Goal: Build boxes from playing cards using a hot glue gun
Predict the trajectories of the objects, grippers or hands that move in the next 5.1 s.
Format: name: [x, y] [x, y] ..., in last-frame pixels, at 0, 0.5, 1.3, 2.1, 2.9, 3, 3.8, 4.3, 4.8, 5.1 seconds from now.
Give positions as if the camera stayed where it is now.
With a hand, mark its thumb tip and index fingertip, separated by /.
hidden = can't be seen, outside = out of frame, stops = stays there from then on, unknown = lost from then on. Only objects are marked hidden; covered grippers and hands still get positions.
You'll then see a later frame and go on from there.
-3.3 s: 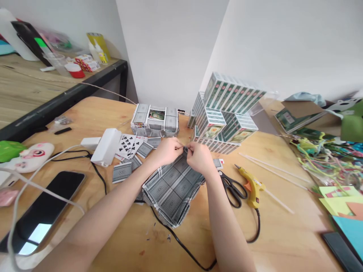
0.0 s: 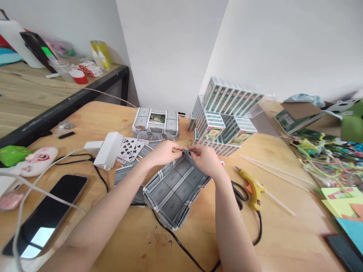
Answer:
open playing-card box: [175, 190] [176, 188] [175, 189] [175, 189] [175, 189] [175, 190] [174, 175] stops
left hand: [181, 154]/[188, 152] [180, 149]/[189, 147] [181, 150]/[187, 148] [182, 151]/[186, 151] [173, 159]/[174, 158] [166, 170]/[163, 171] [163, 155]/[160, 160] [165, 153]/[163, 160] [164, 152]/[160, 158] [164, 153]/[159, 157]

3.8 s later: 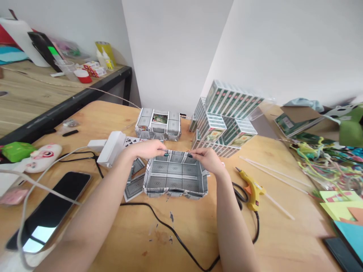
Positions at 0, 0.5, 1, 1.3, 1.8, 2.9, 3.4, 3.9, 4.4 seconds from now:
left hand: [165, 155]/[162, 160] [167, 152]/[165, 160] [166, 152]/[162, 157] [166, 152]/[161, 156] [168, 152]/[166, 159] [169, 151]/[166, 155] [171, 142]/[170, 151] [143, 141]/[158, 141] [147, 163]/[155, 147]
right hand: [192, 155]/[187, 154] [193, 154]/[187, 154] [192, 154]/[185, 153] [192, 154]/[185, 154] [192, 154]/[184, 153] [191, 155]/[183, 156] [191, 155]/[183, 156] [193, 152]/[188, 148] [204, 164]/[201, 151]

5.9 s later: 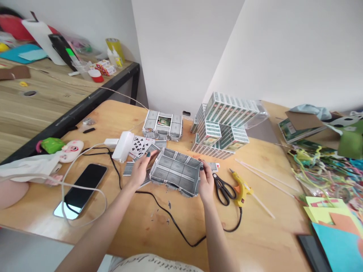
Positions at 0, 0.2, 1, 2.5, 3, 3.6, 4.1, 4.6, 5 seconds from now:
open playing-card box: [176, 172] [178, 174] [177, 188] [173, 178] [175, 187] [175, 183] [176, 179] [181, 179] [187, 180]
left hand: [152, 157]/[158, 151] [157, 166]/[159, 155] [175, 155]/[178, 156] unknown
right hand: [202, 169]/[201, 161] [204, 174]/[203, 168] [185, 157]/[181, 157] [200, 171]/[198, 166] [195, 173]/[194, 162] [188, 166]/[186, 165] [206, 176]/[203, 166] [221, 176]/[212, 161] [222, 169]/[209, 163]

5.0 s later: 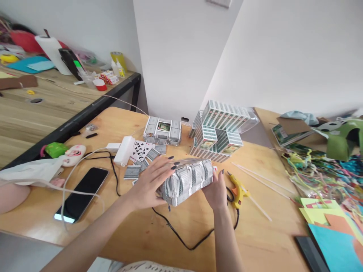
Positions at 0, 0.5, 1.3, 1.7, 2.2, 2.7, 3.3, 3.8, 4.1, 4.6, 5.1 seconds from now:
open playing-card box: [186, 181] [180, 170] [179, 175] [179, 174] [178, 175] [178, 175] [182, 165] [178, 168] stops
left hand: [169, 193]/[174, 168] [158, 180]/[148, 155] [152, 169]/[153, 162] [171, 165]/[171, 153] [175, 153]/[174, 157] [155, 146]/[156, 140] [156, 153]/[162, 158] [148, 164]/[150, 157] [162, 157]/[163, 148] [158, 155]/[162, 150] [151, 165]/[155, 162]
right hand: [218, 171]/[207, 165] [207, 185]/[211, 169] [205, 176]/[205, 169] [200, 168]/[202, 163] [200, 169]/[200, 164] [201, 169]/[201, 164] [220, 167]/[209, 162] [208, 176]/[210, 169] [197, 169]/[200, 157] [199, 171]/[210, 158] [191, 181]/[196, 169]

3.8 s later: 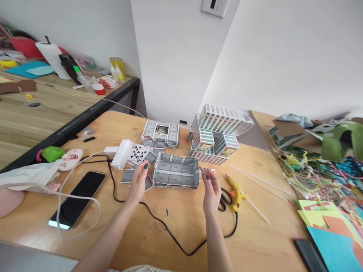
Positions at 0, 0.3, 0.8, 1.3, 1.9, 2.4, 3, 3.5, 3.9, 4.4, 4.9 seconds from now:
open playing-card box: [176, 171] [177, 169] [177, 170] [176, 170] [177, 170] [177, 170] [183, 171] [182, 171] [182, 170] [182, 168] [157, 128]
flat grey-backed playing card: [146, 185] [146, 185] [146, 185] [146, 185] [146, 185] [146, 185] [146, 185] [146, 185] [146, 194] stops
folded grey-backed card: [128, 176] [128, 176] [128, 176] [128, 176] [130, 172] [131, 169] [135, 171] [145, 181] hidden hidden hidden
folded grey-backed card: [150, 157] [150, 157] [150, 157] [150, 157] [150, 157] [150, 157] [150, 157] [150, 157] [150, 157] [154, 159] [159, 160]
left hand: [147, 167]/[148, 161] [160, 160]/[161, 151] [156, 158]/[160, 153] [149, 169]/[153, 165] [148, 168]/[147, 164] [140, 166]/[141, 162] [136, 165]/[135, 168] [143, 169]/[144, 174] [153, 176]/[154, 165] [156, 179]/[159, 168] [156, 175]/[161, 170]
right hand: [206, 179]/[208, 172] [196, 172]/[198, 160] [197, 174]/[208, 161] [189, 185]/[194, 172] [189, 185]/[202, 173] [192, 184]/[193, 182] [198, 184]/[201, 175] [188, 188]/[194, 182] [193, 188]/[198, 190] [195, 189]/[198, 190] [172, 145]/[175, 145]

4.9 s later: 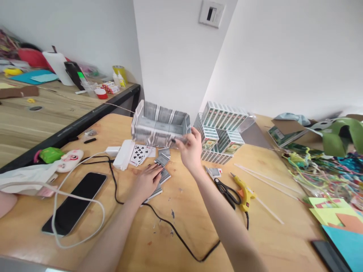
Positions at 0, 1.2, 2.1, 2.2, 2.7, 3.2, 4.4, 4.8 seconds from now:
yellow hot glue gun: [245, 192] [245, 192] [245, 192] [245, 192] [245, 192] [245, 192] [244, 190] [257, 165]
flat grey-backed playing card: [153, 192] hidden [169, 183] stops
folded grey-backed card: [162, 160] hidden [180, 168] stops
small folded card with red marking: [216, 172] [216, 172] [216, 172] [216, 172] [216, 173] [213, 171] [187, 147] [187, 147]
left hand: [160, 174]/[165, 169] [174, 180]/[173, 166] [170, 160]/[165, 151] [170, 162]/[161, 152] [171, 162]/[165, 152] [172, 162]/[168, 153] stops
right hand: [177, 140]/[180, 140] [195, 181]/[194, 170] [180, 189]/[179, 178] [182, 186]/[182, 176] [218, 174]/[216, 166] [219, 173]/[214, 168] [242, 200]/[247, 207] [251, 174]/[250, 186]

